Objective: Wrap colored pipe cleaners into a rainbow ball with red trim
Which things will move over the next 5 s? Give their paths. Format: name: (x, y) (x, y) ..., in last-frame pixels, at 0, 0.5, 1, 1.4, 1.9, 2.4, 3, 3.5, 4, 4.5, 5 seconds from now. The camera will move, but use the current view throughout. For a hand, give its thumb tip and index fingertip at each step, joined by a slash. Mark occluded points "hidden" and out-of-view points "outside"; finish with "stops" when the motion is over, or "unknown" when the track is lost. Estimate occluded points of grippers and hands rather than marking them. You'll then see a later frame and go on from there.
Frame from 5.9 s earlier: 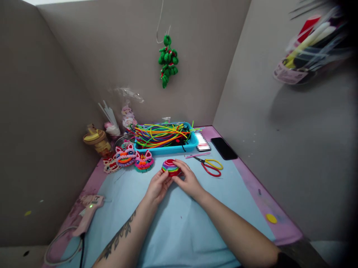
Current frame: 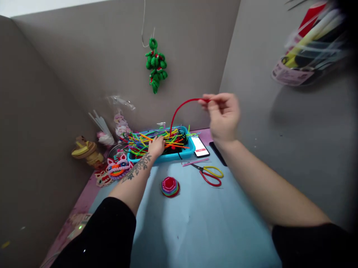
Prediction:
rainbow pipe cleaner ball: (170, 186) (171, 187) (171, 187) (171, 188) (168, 183) (158, 178) (168, 182) (174, 195) stops
red pipe cleaner: (180, 106) (213, 251) (192, 244) (195, 214) (187, 219) (178, 226) (182, 221) (196, 214) (195, 210) (192, 211) (192, 212)
left hand: (165, 141)/(166, 137) (176, 195)/(174, 179) (173, 188)/(174, 192) (176, 200)/(169, 177) (171, 191)/(164, 173) (155, 182)/(154, 169) (165, 186)/(160, 173) (169, 196)/(169, 187) (168, 194)/(164, 189) (167, 193)/(164, 188) (169, 193)/(167, 188)
right hand: (211, 102)/(208, 101) (192, 186)/(172, 190) (174, 194)/(164, 179) (184, 179)/(188, 181) (183, 181)/(187, 182) (165, 181)/(167, 179) (168, 184)/(172, 188) (174, 195)/(171, 198) (174, 191)/(171, 190) stops

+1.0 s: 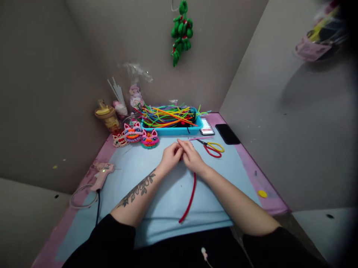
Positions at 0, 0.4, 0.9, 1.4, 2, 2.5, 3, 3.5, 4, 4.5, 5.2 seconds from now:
rainbow pipe cleaner ball: (177, 153) (178, 153) (175, 151) (167, 144) (176, 148) (180, 157) stops
red pipe cleaner: (194, 186) (198, 170) (191, 172) (185, 174) (188, 171) (199, 168) (199, 166) (196, 167) stops
left hand: (182, 149)/(182, 152) (183, 160)/(177, 143) (179, 154)/(173, 141) (167, 143)/(165, 135) (175, 148)/(170, 140) (178, 154)/(178, 149) (177, 153)/(174, 150) (177, 151)/(174, 149) (178, 153)/(176, 150) (179, 153)/(176, 150) (176, 150)/(173, 146)
right hand: (183, 153)/(176, 141) (192, 145)/(194, 148) (191, 145)/(193, 148) (177, 142)/(177, 143) (179, 145)/(181, 150) (182, 155)/(180, 156) (182, 152)/(180, 151) (180, 152)/(179, 151) (180, 152)/(178, 152) (179, 153)/(179, 153) (179, 150)/(179, 150)

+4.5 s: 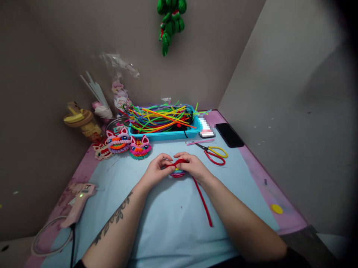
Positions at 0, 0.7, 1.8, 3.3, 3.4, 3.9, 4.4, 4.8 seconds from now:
rainbow pipe cleaner ball: (177, 170) (176, 170) (178, 165) (176, 165) (176, 166) (174, 166) stops
red pipe cleaner: (197, 185) (196, 185) (195, 184) (195, 184) (197, 183) (203, 190) (207, 194) (202, 186)
right hand: (176, 166)/(176, 166) (176, 164)/(176, 163) (179, 161)/(178, 158) (189, 146)/(183, 151) (187, 149)/(183, 153) (179, 165)/(172, 162) (178, 165)/(174, 166) (182, 155)/(183, 151)

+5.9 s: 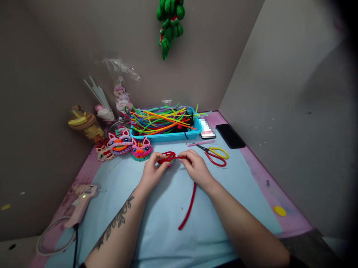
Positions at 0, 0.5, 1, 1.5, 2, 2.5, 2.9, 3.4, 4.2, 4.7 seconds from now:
rainbow pipe cleaner ball: (168, 159) (170, 159) (171, 161) (173, 161) (172, 162) (173, 161) (171, 160) (171, 158) (175, 163) (175, 167)
red pipe cleaner: (195, 188) (199, 188) (207, 200) (207, 200) (208, 201) (210, 205) (209, 203) (211, 203) (207, 196) (181, 159)
left hand: (169, 162)/(165, 159) (172, 164)/(168, 159) (174, 167)/(171, 160) (173, 166)/(170, 159) (175, 167)/(169, 159) (176, 166)/(170, 161) (175, 165)/(171, 159) (173, 163)/(166, 158) stops
right hand: (183, 158)/(179, 158) (182, 160)/(178, 162) (180, 162)/(173, 163) (181, 160)/(175, 162) (180, 161)/(176, 163) (180, 161)/(176, 163) (181, 163)/(176, 165) (180, 164)/(176, 166) (182, 161)/(179, 161) (184, 159)/(182, 160)

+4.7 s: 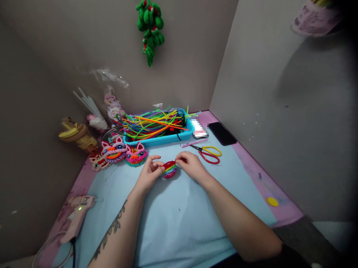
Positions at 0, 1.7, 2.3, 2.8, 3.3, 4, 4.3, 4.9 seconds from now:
rainbow pipe cleaner ball: (169, 170) (163, 162) (162, 166) (145, 160) (142, 158) (132, 160) (143, 160) (151, 163)
red pipe cleaner: (175, 162) (174, 198) (168, 200) (164, 182) (164, 172) (170, 160) (177, 157) (173, 163)
left hand: (166, 167)/(160, 159) (171, 172)/(159, 152) (171, 174)/(162, 153) (153, 160)/(141, 150) (150, 159)/(138, 149) (142, 158)/(123, 150) (153, 162)/(134, 151) (161, 164)/(146, 152)
right hand: (178, 161)/(176, 163) (169, 165)/(171, 166) (168, 170)/(171, 171) (168, 183)/(154, 186) (171, 180)/(158, 181) (173, 167)/(171, 164) (180, 159)/(180, 161) (172, 166)/(173, 168)

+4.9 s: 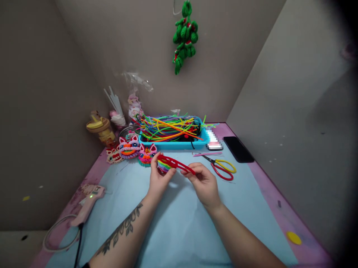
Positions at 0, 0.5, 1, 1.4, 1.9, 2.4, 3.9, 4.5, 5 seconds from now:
rainbow pipe cleaner ball: (164, 165) (170, 167) (167, 165) (168, 166) (170, 165) (172, 167) (171, 165) (176, 167) (178, 168)
red pipe cleaner: (189, 170) (189, 169) (186, 167) (184, 167) (186, 175) (184, 177) (190, 169) (192, 175) (204, 172)
left hand: (174, 168)/(160, 154) (178, 172)/(167, 156) (176, 170)/(164, 154) (176, 171)/(166, 154) (169, 171)/(180, 162) (171, 171)/(182, 166) (174, 172)/(170, 153) (181, 176)/(173, 156) (176, 175)/(172, 157)
right hand: (187, 173)/(187, 174) (182, 172)/(183, 172) (184, 171)/(185, 174) (184, 172)/(185, 166) (196, 171)/(188, 165) (180, 180)/(187, 177) (209, 160)/(200, 151) (186, 173)/(183, 173) (192, 166)/(189, 169)

